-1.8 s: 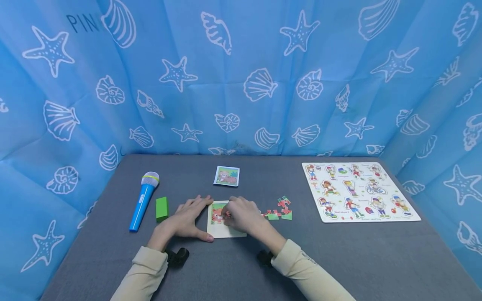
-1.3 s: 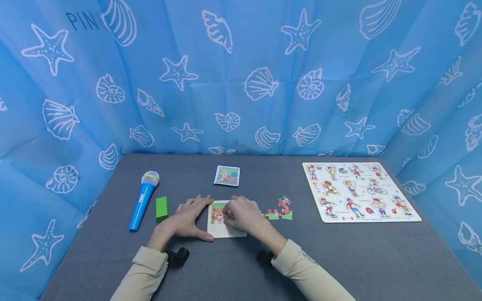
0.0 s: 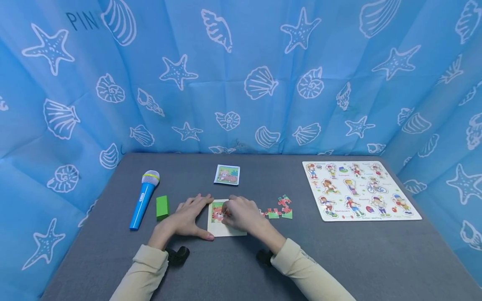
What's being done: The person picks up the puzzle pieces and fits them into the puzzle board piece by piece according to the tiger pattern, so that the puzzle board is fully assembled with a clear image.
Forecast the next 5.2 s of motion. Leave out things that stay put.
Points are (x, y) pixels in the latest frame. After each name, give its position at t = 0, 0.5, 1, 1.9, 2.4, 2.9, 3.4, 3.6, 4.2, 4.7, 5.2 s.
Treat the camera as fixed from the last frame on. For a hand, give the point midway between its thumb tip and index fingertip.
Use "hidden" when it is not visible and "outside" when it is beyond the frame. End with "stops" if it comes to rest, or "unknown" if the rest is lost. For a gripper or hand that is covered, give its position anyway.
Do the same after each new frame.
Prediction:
orange and green jigsaw edge piece: (284, 201) (284, 201) (284, 201) (284, 201) (284, 201) (284, 201) (284, 201) (284, 202) (284, 201) (279, 195) (274, 196)
right hand: (227, 218) (231, 219) (229, 219) (226, 219) (226, 221) (236, 213) (280, 200) (283, 201) (284, 202) (280, 195) (275, 195)

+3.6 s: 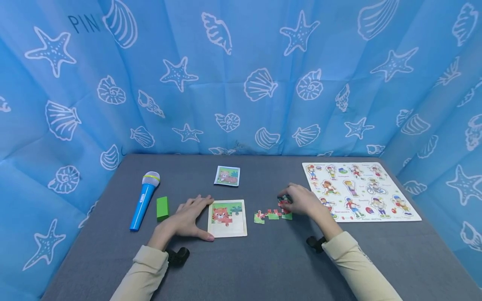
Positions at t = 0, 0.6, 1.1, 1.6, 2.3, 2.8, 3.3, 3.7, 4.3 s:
orange and green jigsaw edge piece: (284, 202) (284, 201) (279, 196) (274, 197) (265, 200) (255, 204) (243, 208) (237, 213) (236, 216)
right hand: (283, 202) (284, 203) (279, 196) (275, 196) (264, 201) (253, 204) (240, 210) (236, 215) (235, 224)

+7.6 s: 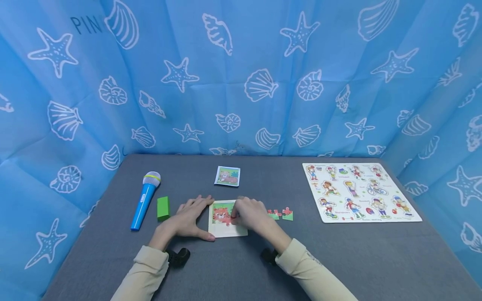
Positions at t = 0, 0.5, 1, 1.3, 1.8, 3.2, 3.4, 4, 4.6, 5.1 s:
right hand: (237, 221) (235, 220) (246, 213) (259, 207) (274, 206) (259, 218) (257, 217) stops

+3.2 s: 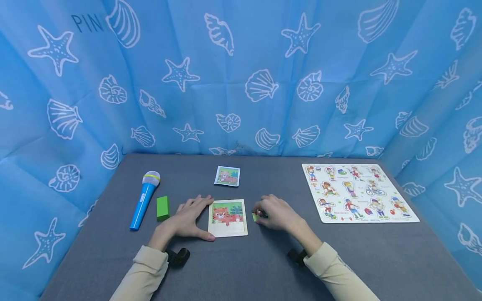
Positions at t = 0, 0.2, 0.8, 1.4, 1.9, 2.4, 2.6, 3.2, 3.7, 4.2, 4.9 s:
green jigsaw corner piece with tiger paw: (257, 216) (254, 216) (254, 214) (254, 215) (253, 215) (245, 205) (234, 209) (217, 224) stops
right hand: (259, 218) (257, 217) (255, 217) (256, 217) (255, 218) (246, 208) (236, 212) (219, 228) stops

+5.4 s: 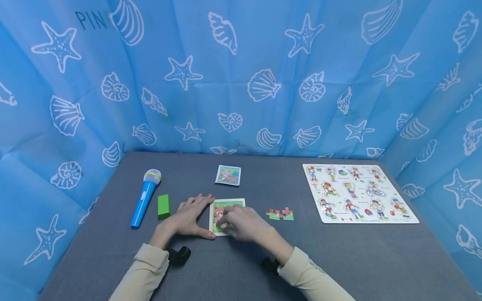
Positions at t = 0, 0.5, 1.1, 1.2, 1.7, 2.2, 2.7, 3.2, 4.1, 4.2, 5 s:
green jigsaw edge piece with tiger legs: (273, 215) (273, 215) (273, 215) (273, 215) (273, 218) (272, 218) (269, 217) (267, 215) (261, 213) (258, 213) (226, 217)
right hand: (226, 229) (260, 211) (287, 205) (284, 208) (279, 218) (275, 219) (273, 218) (272, 217) (263, 215) (261, 215) (230, 227)

